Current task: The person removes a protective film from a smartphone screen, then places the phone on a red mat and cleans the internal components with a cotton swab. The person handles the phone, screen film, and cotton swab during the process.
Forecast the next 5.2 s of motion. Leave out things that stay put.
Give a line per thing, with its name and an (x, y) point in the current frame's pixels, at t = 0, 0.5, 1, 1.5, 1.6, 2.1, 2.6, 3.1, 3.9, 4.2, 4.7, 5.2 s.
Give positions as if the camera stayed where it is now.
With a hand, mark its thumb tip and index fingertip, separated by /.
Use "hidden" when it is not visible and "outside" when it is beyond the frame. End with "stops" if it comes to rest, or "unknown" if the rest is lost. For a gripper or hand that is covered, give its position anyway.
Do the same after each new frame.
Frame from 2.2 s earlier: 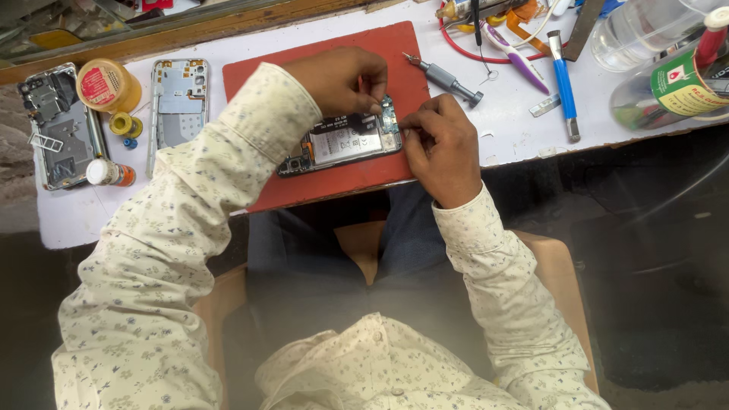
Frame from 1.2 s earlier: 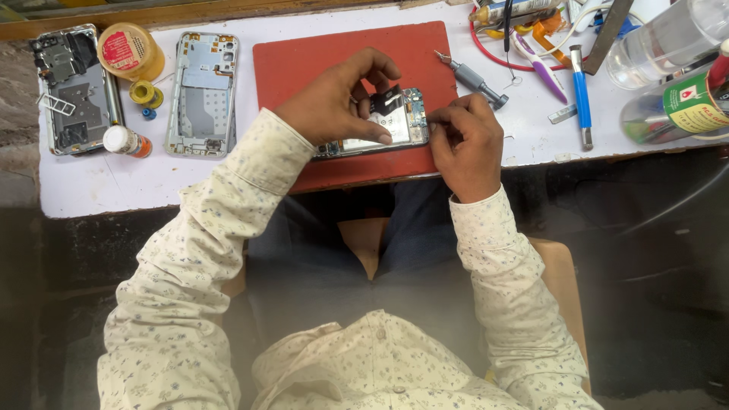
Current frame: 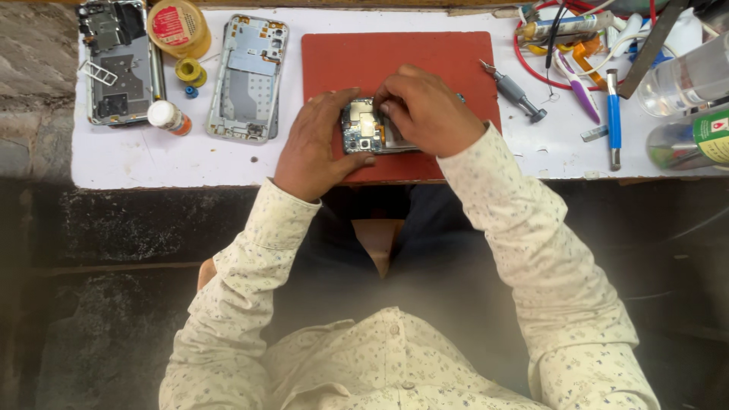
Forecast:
opened smartphone with black screen: (396, 131) (401, 130) (405, 125) (406, 126) (407, 125) (408, 123) (453, 114) (407, 122) stops
black flex cable: hidden hidden (409, 112) (404, 110) (404, 108) (406, 81) (258, 59) (255, 69) stops
right hand: (388, 103)/(383, 102) (389, 91)/(382, 96) (380, 83)/(381, 88) (415, 127)/(421, 108) (417, 125)/(424, 109) (414, 92)/(419, 82) (236, 21)/(258, 9) (503, 80)/(511, 68) (485, 117)/(489, 88) (521, 114)/(532, 95) (490, 113)/(501, 112) (481, 127)/(479, 116)

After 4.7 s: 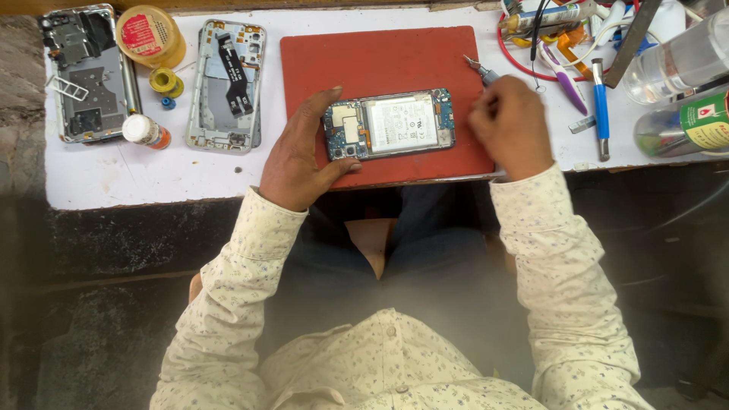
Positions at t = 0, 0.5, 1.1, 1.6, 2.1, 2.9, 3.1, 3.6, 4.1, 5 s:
right hand: (477, 107)/(488, 105) (469, 121)/(466, 111) (450, 134)/(441, 112) (446, 151)/(431, 114) (449, 148)/(438, 116) (462, 132)/(445, 113) (463, 127)/(446, 110) (472, 120)/(457, 106) (482, 113)/(475, 101) (473, 123)/(473, 99)

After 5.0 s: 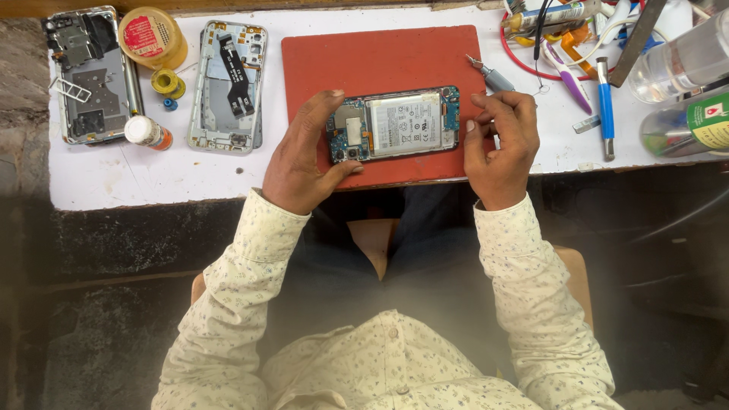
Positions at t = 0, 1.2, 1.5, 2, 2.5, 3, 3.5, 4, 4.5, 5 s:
opened smartphone with black screen: (394, 124) (393, 116) (395, 85) (385, 45) (379, 62) (392, 72) (393, 69) (391, 64) (408, 65) (419, 73)
small metal blade: (587, 124) (587, 124) (587, 124) (587, 124) (587, 124) (577, 124) (568, 123) (559, 123) (504, 75) (449, 21)
left hand: (364, 173)/(339, 95) (366, 148)/(321, 69) (338, 74)/(329, 81) (345, 32)/(339, 22) (363, 20)/(356, 11) (392, 41)/(371, 19) (395, 44)/(382, 10) (394, 37)/(382, 4) (411, 44)/(400, 11) (416, 57)/(413, 26)
right hand: (476, 123)/(476, 98) (444, 130)/(442, 106) (454, 69)/(452, 63) (452, 59)/(429, 67) (418, 97)/(410, 94) (552, 129)/(558, 108) (565, 178)/(552, 149) (565, 131)/(576, 119) (516, 81)/(524, 59) (463, 23)/(466, 11)

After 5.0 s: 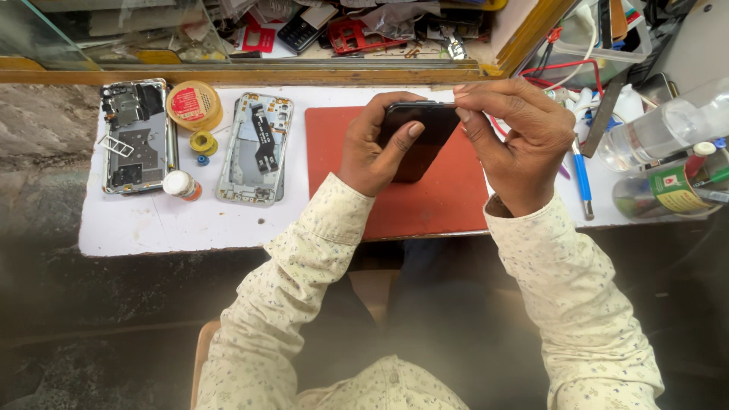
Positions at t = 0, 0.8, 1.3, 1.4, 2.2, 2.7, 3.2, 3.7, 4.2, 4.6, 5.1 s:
opened smartphone with black screen: (421, 139) (421, 134) (425, 127) (427, 127) (432, 125) (434, 124) (439, 128) (440, 127) (437, 126) (434, 117) (436, 115)
left hand: (419, 127)/(417, 102) (434, 129)/(419, 92) (457, 136)/(412, 99) (461, 131)/(415, 98) (462, 123)/(425, 105) (460, 121)/(428, 103) (457, 121)/(443, 104) (459, 119)/(451, 105) (457, 117)/(449, 107) (453, 118)/(437, 93) (452, 116)/(446, 93)
right hand: (461, 105)/(463, 97) (471, 92)/(464, 90) (466, 100)/(454, 88) (466, 99)/(457, 89) (460, 97)/(451, 87) (458, 98)/(449, 88) (458, 94)/(448, 87) (474, 104)/(460, 93) (473, 110)/(465, 102) (469, 102)/(462, 94) (462, 105)/(459, 90)

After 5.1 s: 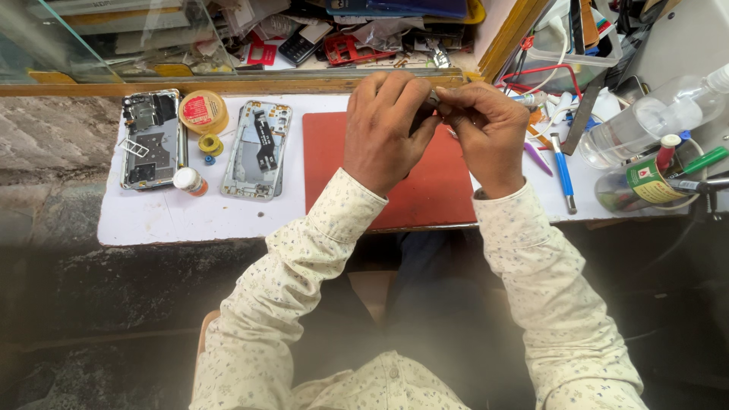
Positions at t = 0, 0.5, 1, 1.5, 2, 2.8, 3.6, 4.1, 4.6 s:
opened smartphone with black screen: (420, 116) (416, 119) (406, 130) (398, 119) (404, 114) (418, 113) (418, 106) stops
small metal blade: (434, 98) (434, 101) (439, 117) (423, 95) (428, 87) (450, 93) (432, 73) (433, 70) (436, 77)
left hand: (436, 117)/(428, 95) (426, 116)/(421, 96) (443, 134)/(376, 83) (435, 118)/(379, 77) (441, 115)/(381, 72) (455, 123)/(387, 74) (456, 116)/(386, 60) (459, 116)/(387, 61) (459, 117)/(390, 65)
right hand: (446, 108)/(442, 93) (439, 110)/(441, 95) (446, 125)/(448, 114) (433, 106)/(432, 91) (433, 97)/(433, 81) (463, 93)/(456, 86) (450, 76)/(442, 73) (455, 79)/(443, 73) (445, 93)/(435, 76)

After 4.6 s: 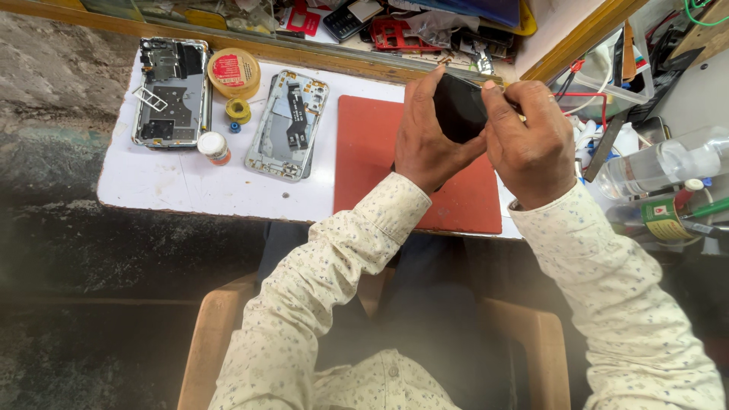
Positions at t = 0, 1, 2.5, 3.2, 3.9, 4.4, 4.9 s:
opened smartphone with black screen: (458, 112) (462, 121) (464, 125) (454, 119) (454, 124) (439, 122) (438, 126)
small metal blade: (488, 86) (490, 101) (493, 106) (502, 111) (498, 117) (483, 112) (482, 111)
left hand: (495, 129)/(440, 64) (492, 137)/(440, 76) (494, 141)/(445, 79) (485, 134)/(434, 75) (483, 136)/(433, 77) (475, 135)/(418, 76) (469, 129)/(418, 61)
right hand: (492, 103)/(489, 85) (506, 104)/(495, 93) (514, 100)/(501, 96) (512, 118)/(510, 110) (507, 123)/(502, 110) (488, 119)/(489, 111) (487, 119)/(488, 106)

